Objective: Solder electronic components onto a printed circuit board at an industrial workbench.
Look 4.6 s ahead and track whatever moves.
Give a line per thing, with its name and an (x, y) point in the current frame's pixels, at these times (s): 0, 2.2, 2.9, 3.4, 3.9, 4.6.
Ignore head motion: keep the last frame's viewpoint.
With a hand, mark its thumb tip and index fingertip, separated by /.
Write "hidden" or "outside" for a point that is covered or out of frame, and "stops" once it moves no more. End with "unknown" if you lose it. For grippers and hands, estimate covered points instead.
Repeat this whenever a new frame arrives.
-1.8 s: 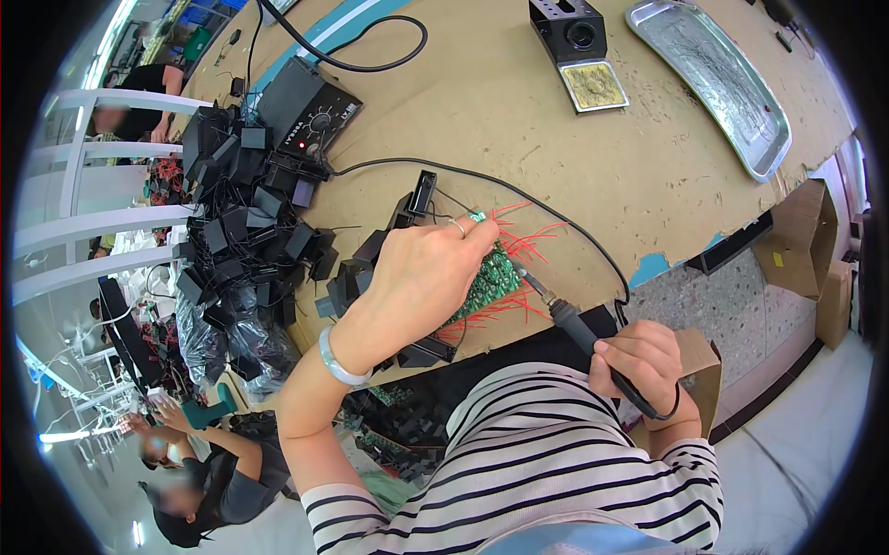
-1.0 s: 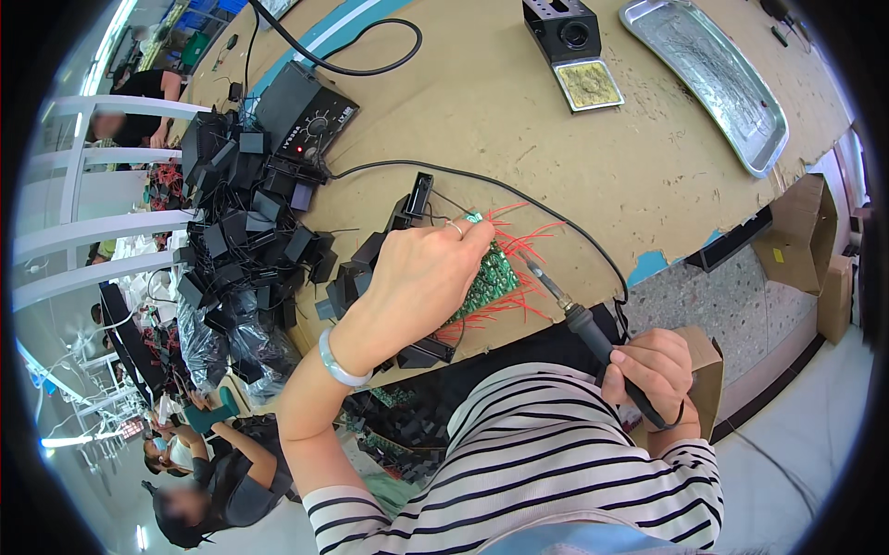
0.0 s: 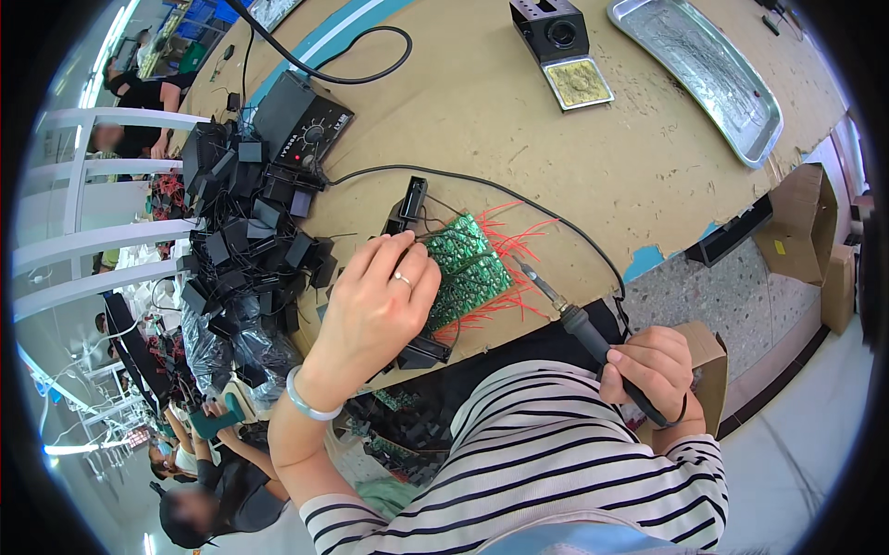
soldering iron: (575, 319) (576, 316) (580, 322) (571, 333) (568, 332) (603, 314)
circuit board panel with black cases attached: (461, 272) (474, 278) (467, 276) (482, 281) (474, 266) (474, 263)
left hand: (410, 285)/(432, 252) (467, 262)/(468, 246) (445, 272)/(454, 263) (489, 276)/(494, 269) (484, 281)/(489, 272) (478, 279)/(487, 272)
right hand: (607, 356)/(610, 352) (607, 354)/(613, 352) (609, 358)/(616, 354) (604, 365)/(609, 364) (599, 365)/(603, 363) (630, 355)/(638, 354)

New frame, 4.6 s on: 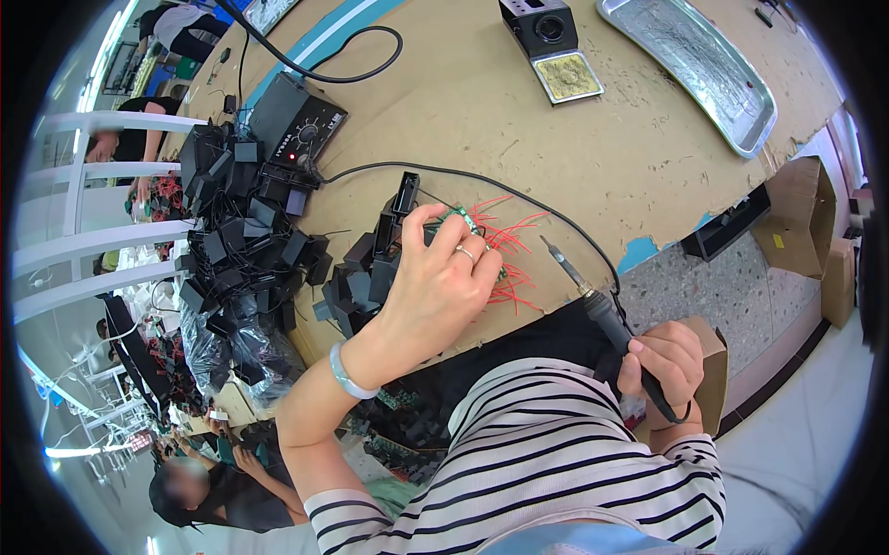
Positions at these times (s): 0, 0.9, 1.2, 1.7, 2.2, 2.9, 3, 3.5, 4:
soldering iron: (597, 305) (658, 277) (649, 264) (599, 287) (601, 263) (497, 124) (487, 106) (473, 114) (582, 117)
circuit board panel with black cases attached: (467, 257) (439, 282) (296, 363) (254, 370) (274, 253) (305, 267) (307, 259) (299, 297) (210, 421)
green circuit board panel with red wires: hidden hidden hidden (365, 254) (425, 194) (412, 163) (454, 124) stops
green circuit board panel with red wires: hidden hidden hidden (332, 304) (388, 233) (405, 261) (405, 237) (413, 228) (449, 214)
left hand: (471, 272)/(480, 265) (452, 284)/(426, 214) (336, 364)/(265, 298) (290, 339)/(217, 335) (318, 219)/(228, 203) (385, 263)/(288, 197) (382, 260)/(290, 191) (367, 300)/(279, 194) (213, 472)/(144, 358)
right hand: (626, 347)/(634, 345) (697, 329)/(697, 328) (694, 320)/(697, 316) (647, 340)/(650, 346) (644, 338)/(647, 322) (414, 295)/(475, 260) (410, 285)/(475, 229) (413, 313)/(475, 234) (513, 213)/(559, 215)

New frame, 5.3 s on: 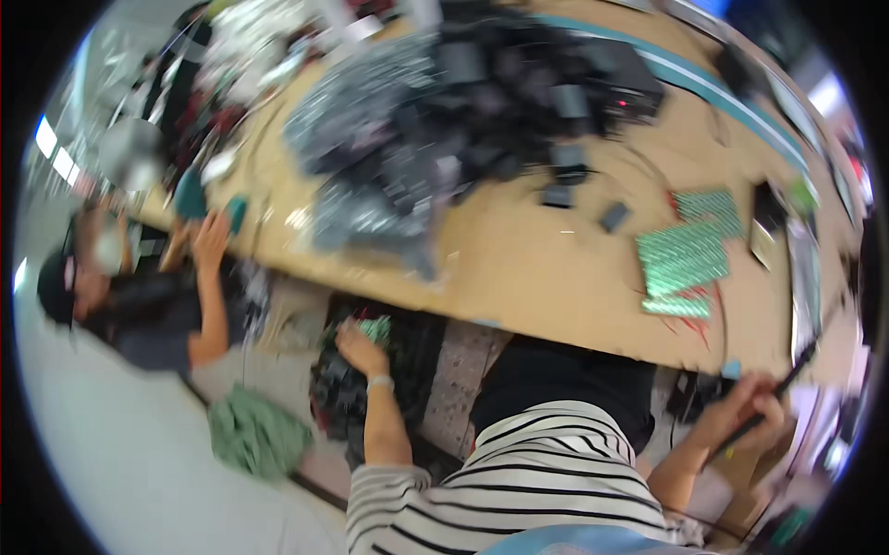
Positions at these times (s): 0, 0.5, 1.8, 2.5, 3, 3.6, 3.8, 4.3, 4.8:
soldering iron: (802, 361) (798, 339) (792, 384) (785, 324) (735, 331) (711, 323) (741, 331) (697, 360) (713, 305)
green circuit board panel with red wires: (682, 255) (682, 255) (712, 242) (673, 279) (673, 279) (672, 279) (665, 293) (666, 314) (661, 318)
small black plastic case with wires: (613, 216) (613, 216) (613, 216) (613, 216) (576, 270) (564, 254) (561, 250) (560, 275) (559, 301)
left hand: (379, 339)/(350, 319) (589, 340)/(565, 274) (680, 286)/(718, 190) (587, 195)/(573, 181) (607, 224)/(609, 214) (620, 233)/(623, 229) (605, 278)/(608, 269) (649, 243)/(649, 240) (603, 310)/(603, 307)
right hand: (754, 374)/(756, 400) (752, 363)/(762, 384) (762, 400)/(759, 419) (744, 357)/(751, 379) (722, 386)/(724, 384) (723, 367)/(724, 350) (722, 376)/(722, 361) (620, 391)/(671, 392) (670, 359)/(700, 352)

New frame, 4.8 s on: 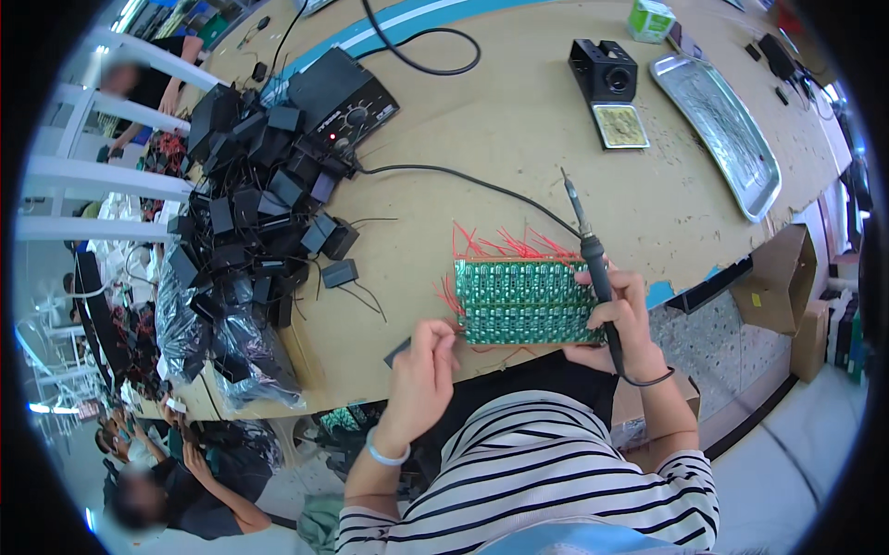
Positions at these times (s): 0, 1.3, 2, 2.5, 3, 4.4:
soldering iron: (592, 250) (535, 321) (609, 296) (598, 252) (612, 259) (548, 341)
green circuit board panel with red wires: (531, 301) (530, 294) (526, 294) (525, 285) (506, 283) (506, 283)
small black plastic case with wires: (399, 354) (397, 277) hidden hidden (387, 296) hidden
left hand: (447, 337)/(447, 334) (455, 283)/(454, 280) (455, 285)/(455, 281) (452, 294)/(451, 291) (402, 295)/(392, 275) (450, 316)/(451, 300)
right hand: (566, 337)/(593, 318) (558, 352)/(552, 333) (578, 367)/(590, 345) (562, 323)/(592, 308) (564, 342)/(604, 320) (579, 372)/(577, 352)

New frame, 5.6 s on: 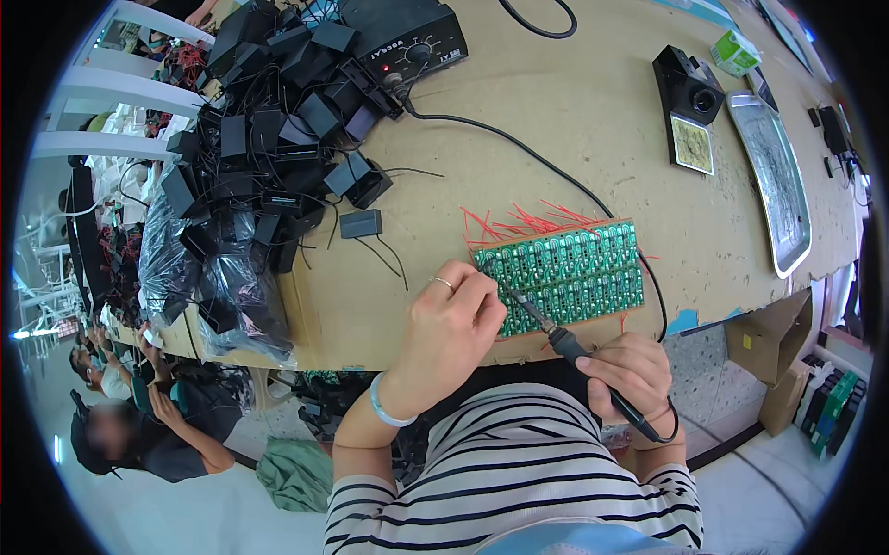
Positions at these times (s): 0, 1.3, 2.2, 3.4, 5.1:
soldering iron: (563, 340) (604, 353) (623, 357) (593, 329) (603, 332)
small black plastic case with wires: hidden hidden hidden (383, 254) (403, 259)
left hand: (491, 299)/(492, 290) (493, 298)/(493, 294) (493, 296)/(485, 272) (475, 261)/(497, 244) (491, 268)/(497, 254)
right hand: (585, 371)/(580, 360) (611, 395)/(621, 379) (637, 402)/(647, 382) (614, 358)/(620, 351) (620, 363)/(624, 359)

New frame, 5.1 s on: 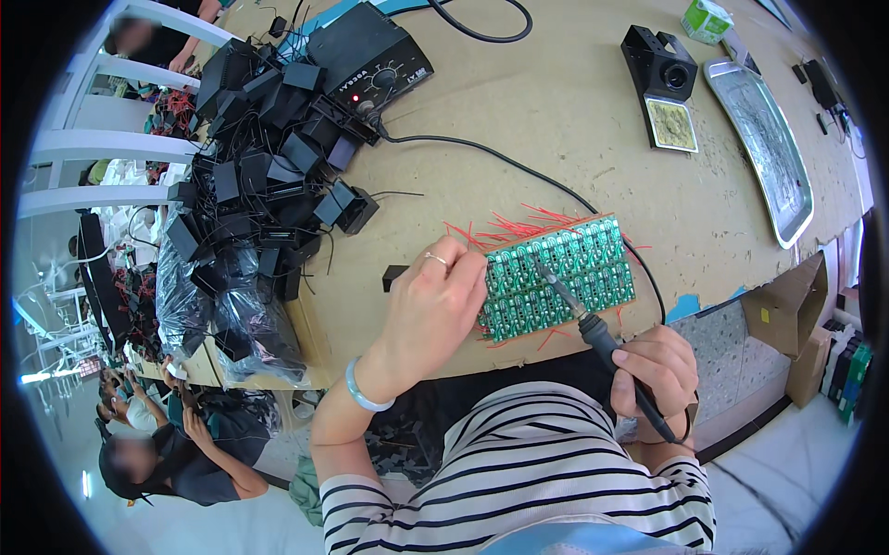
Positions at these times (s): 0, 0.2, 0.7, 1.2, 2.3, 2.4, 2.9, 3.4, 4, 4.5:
soldering iron: (593, 329) (596, 330) (584, 342) (569, 344) (571, 353) (587, 346) (558, 344) (553, 350) (596, 351) (609, 346)
small black plastic case with wires: (394, 277) (453, 287) (442, 317) (409, 291) (413, 296) (413, 295) (413, 294) (415, 296) (415, 297) hidden
left hand: (479, 277)/(483, 263) (458, 293)/(469, 264) (446, 282)/(444, 275) (484, 295)/(490, 284) (472, 311)/(492, 288) (472, 310)/(491, 287) (477, 305)/(493, 287) (482, 301)/(494, 285) (478, 304)/(492, 289) (454, 288)/(458, 272)
right hand: (615, 357)/(616, 353) (618, 360)/(620, 355) (607, 369)/(607, 364) (592, 372)/(591, 363) (595, 381)/(593, 379) (609, 377)/(607, 375) (585, 372)/(581, 364) (572, 383)/(572, 380) (614, 382)/(614, 375) (625, 377)/(627, 371)

